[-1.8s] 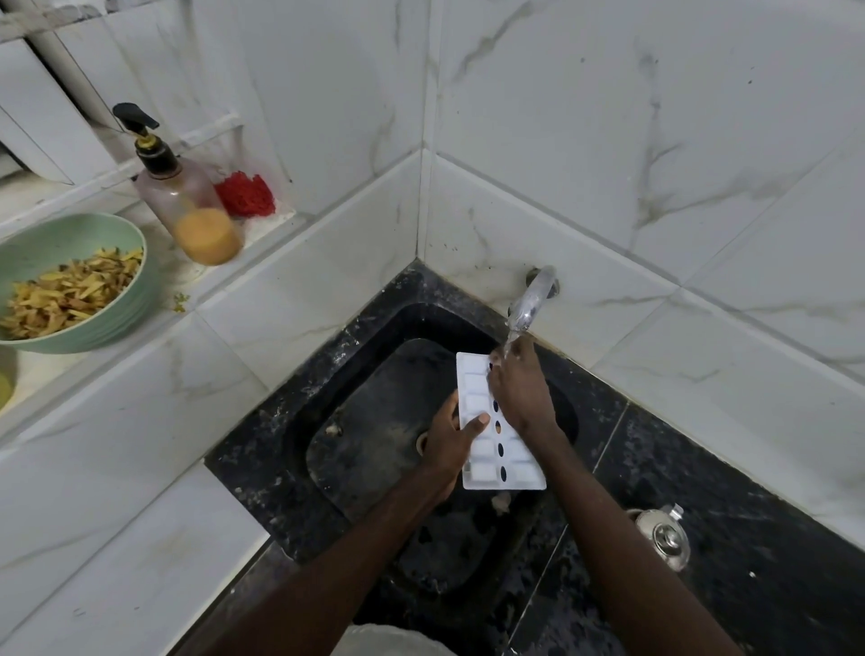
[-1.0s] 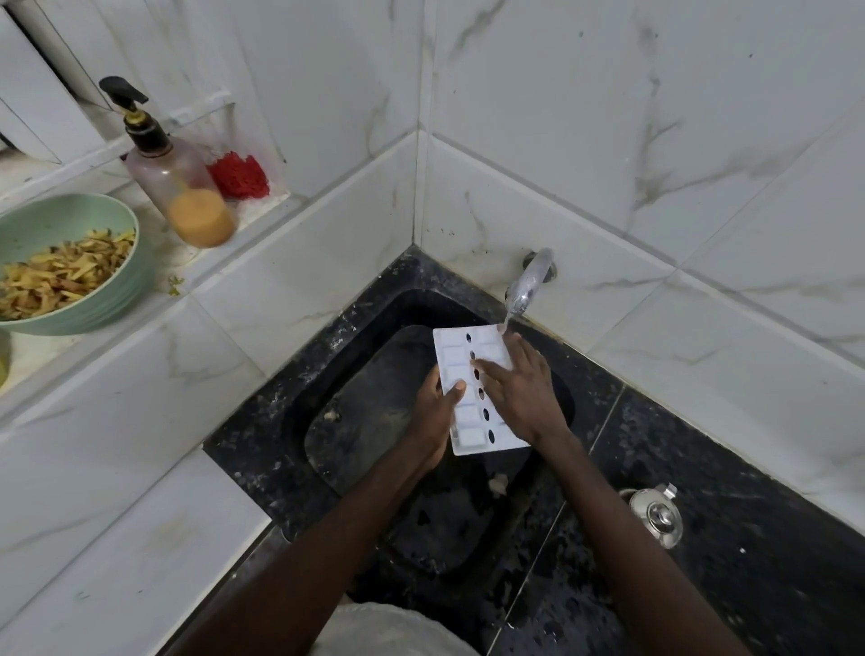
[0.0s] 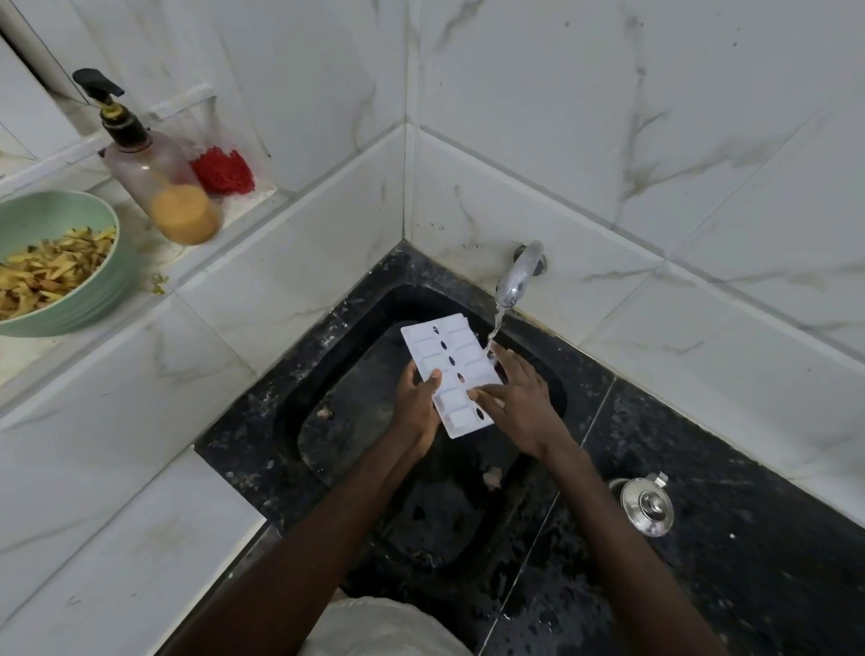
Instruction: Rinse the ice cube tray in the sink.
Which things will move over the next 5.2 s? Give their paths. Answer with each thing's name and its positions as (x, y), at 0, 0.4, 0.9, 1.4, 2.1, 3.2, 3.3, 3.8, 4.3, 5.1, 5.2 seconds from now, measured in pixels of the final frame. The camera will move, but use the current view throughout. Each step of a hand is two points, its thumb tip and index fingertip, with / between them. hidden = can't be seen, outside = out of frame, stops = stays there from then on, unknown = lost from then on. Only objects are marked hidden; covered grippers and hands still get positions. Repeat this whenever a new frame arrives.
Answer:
white ice cube tray: (456, 375) (449, 359) (431, 352) (441, 355) (454, 374) (475, 422) (474, 420) (477, 410) (474, 399) (443, 365) (442, 362)
left hand: (444, 377)/(435, 361) (434, 364)/(424, 353) (422, 359)/(411, 352) (432, 363)/(418, 357) (450, 389)/(441, 370) (462, 389)/(456, 373) (459, 389)/(455, 374) (455, 377)/(450, 364) (443, 365)/(434, 358) (439, 365)/(418, 345) (436, 360)/(414, 340)
right hand: (476, 391)/(471, 389) (481, 408)/(475, 393) (499, 397)/(491, 389) (510, 387)/(503, 381) (496, 391)/(522, 368) (474, 369)/(471, 356) (481, 368)/(478, 354) (484, 360)/(495, 346) (485, 365)/(484, 347) (493, 386)/(489, 364) (495, 391)/(491, 363)

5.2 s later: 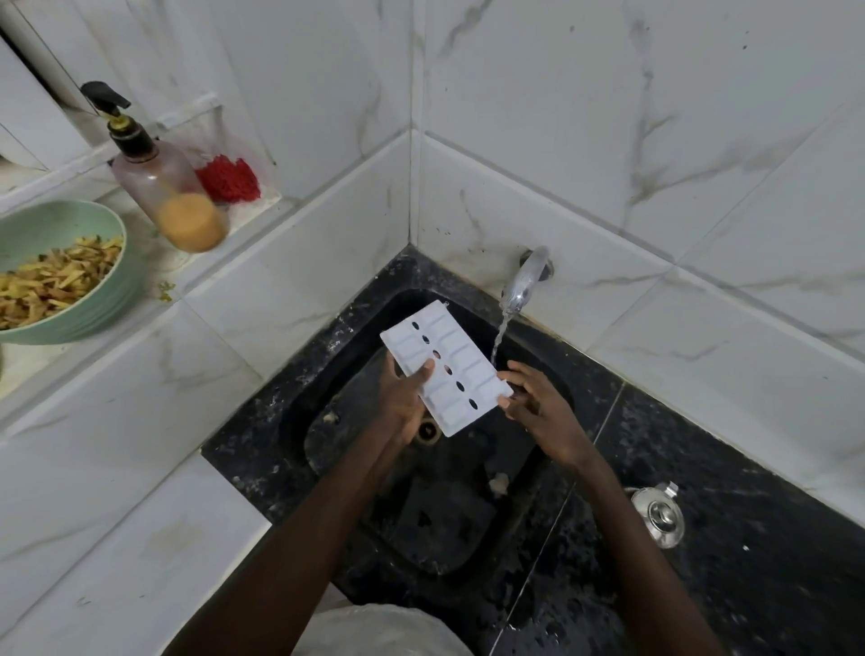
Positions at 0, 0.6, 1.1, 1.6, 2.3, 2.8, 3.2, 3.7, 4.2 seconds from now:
white ice cube tray: (446, 368) (447, 367) (439, 355) (437, 355) (454, 364) (458, 376) (458, 380) (461, 384) (477, 393)
left hand: (441, 366)/(419, 345) (441, 365)/(417, 345) (439, 362)/(413, 341) (439, 360)/(416, 338) (450, 369)/(434, 346) (458, 378)/(443, 356) (458, 382)/(446, 360) (458, 382)/(447, 360) (471, 385)/(462, 359)
right hand: (500, 397)/(496, 369) (526, 434)/(504, 378) (520, 415)/(491, 357) (531, 410)/(500, 347) (523, 394)/(499, 340) (504, 401)/(493, 349) (500, 403)/(487, 357) (477, 399)/(475, 361) (478, 378)/(478, 343)

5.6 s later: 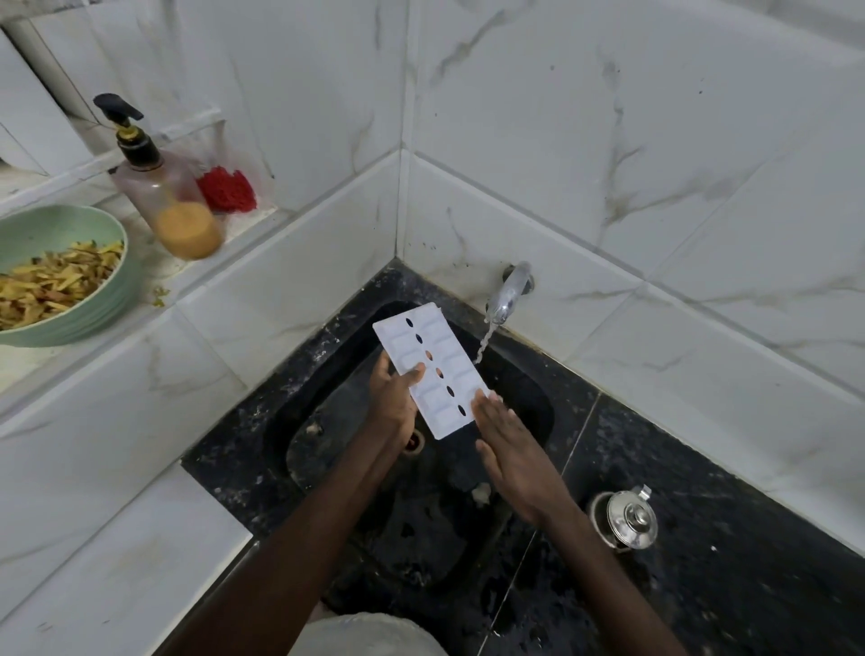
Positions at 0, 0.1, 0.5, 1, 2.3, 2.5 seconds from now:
white ice cube tray: (434, 368) (437, 372) (455, 391) (457, 399) (435, 386) (450, 384)
left hand: (429, 368)/(414, 345) (432, 372)/(418, 348) (447, 388)/(442, 361) (444, 395)/(436, 371) (424, 389)/(410, 370) (434, 385)/(433, 373)
right hand: (479, 441)/(480, 398) (482, 446)/(483, 403) (469, 387)/(471, 350) (453, 377)/(462, 340) (480, 410)/(485, 380) (493, 402)/(498, 374)

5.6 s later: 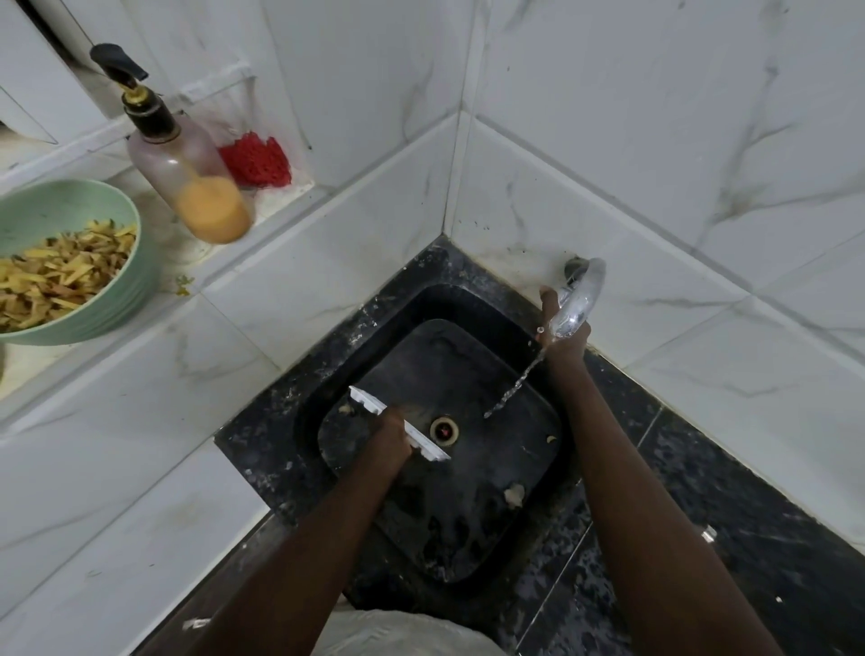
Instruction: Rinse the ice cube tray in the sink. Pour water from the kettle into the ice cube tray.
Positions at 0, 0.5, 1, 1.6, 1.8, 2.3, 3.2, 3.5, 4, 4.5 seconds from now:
white ice cube tray: hidden hidden (398, 419) (414, 442) (431, 454) (457, 479) (501, 568) (520, 567) (598, 623) (602, 625)

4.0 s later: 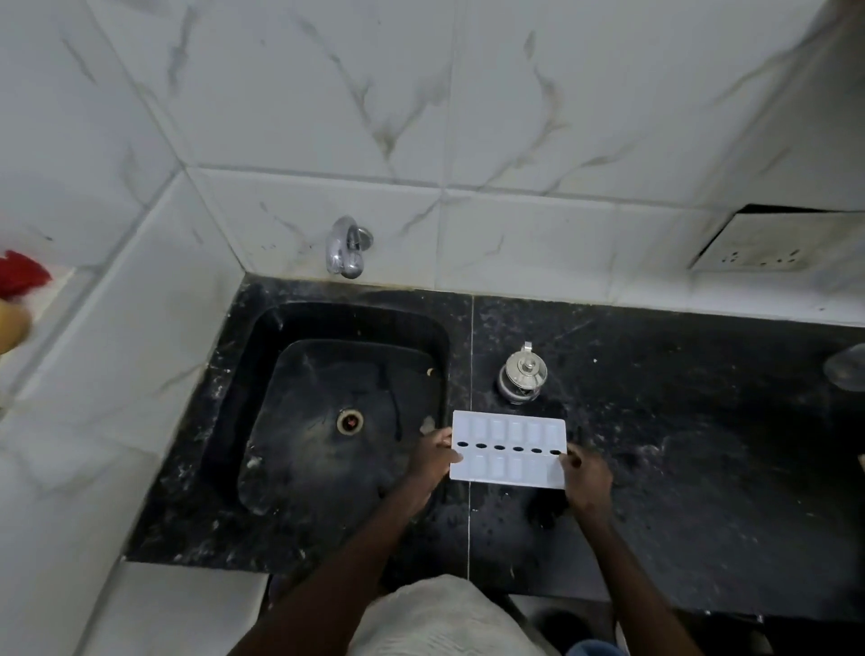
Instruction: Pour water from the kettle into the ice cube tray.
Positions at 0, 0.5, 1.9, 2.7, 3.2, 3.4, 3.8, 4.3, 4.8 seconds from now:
small steel kettle: (522, 375) (522, 375) (555, 388) (563, 397) (561, 398) (561, 397) (561, 395) (558, 395) (544, 393)
left hand: (462, 467)/(459, 443) (457, 491)/(457, 437) (490, 534)/(468, 486) (481, 549)/(466, 487) stops
right hand: (564, 466)/(562, 456) (573, 420)/(563, 427) (560, 369)/(566, 368) (571, 382)/(575, 379) (568, 385)/(571, 379) (568, 385)/(570, 378) (569, 383)/(572, 375) (567, 381)/(570, 374) (550, 382)/(553, 376)

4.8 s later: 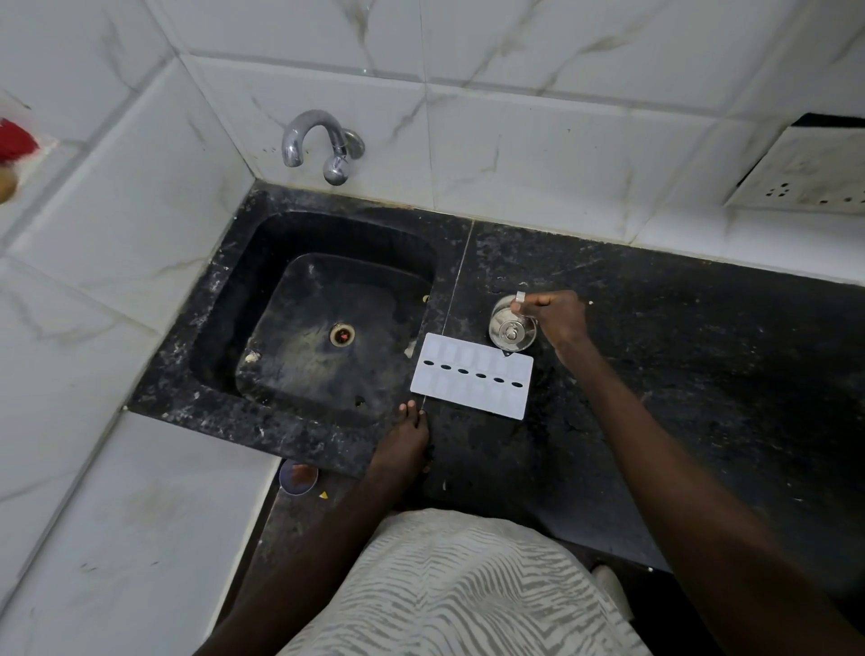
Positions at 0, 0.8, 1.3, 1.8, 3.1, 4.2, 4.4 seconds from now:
small steel kettle: (512, 325) (514, 323) (502, 318) (496, 317) (472, 315) (459, 305) (457, 305)
right hand: (515, 311)/(521, 306) (515, 309)/(524, 302) (507, 302)/(514, 295) (498, 305)/(507, 297) (473, 303)/(478, 295) (460, 293)/(467, 285) (460, 291)/(467, 282)

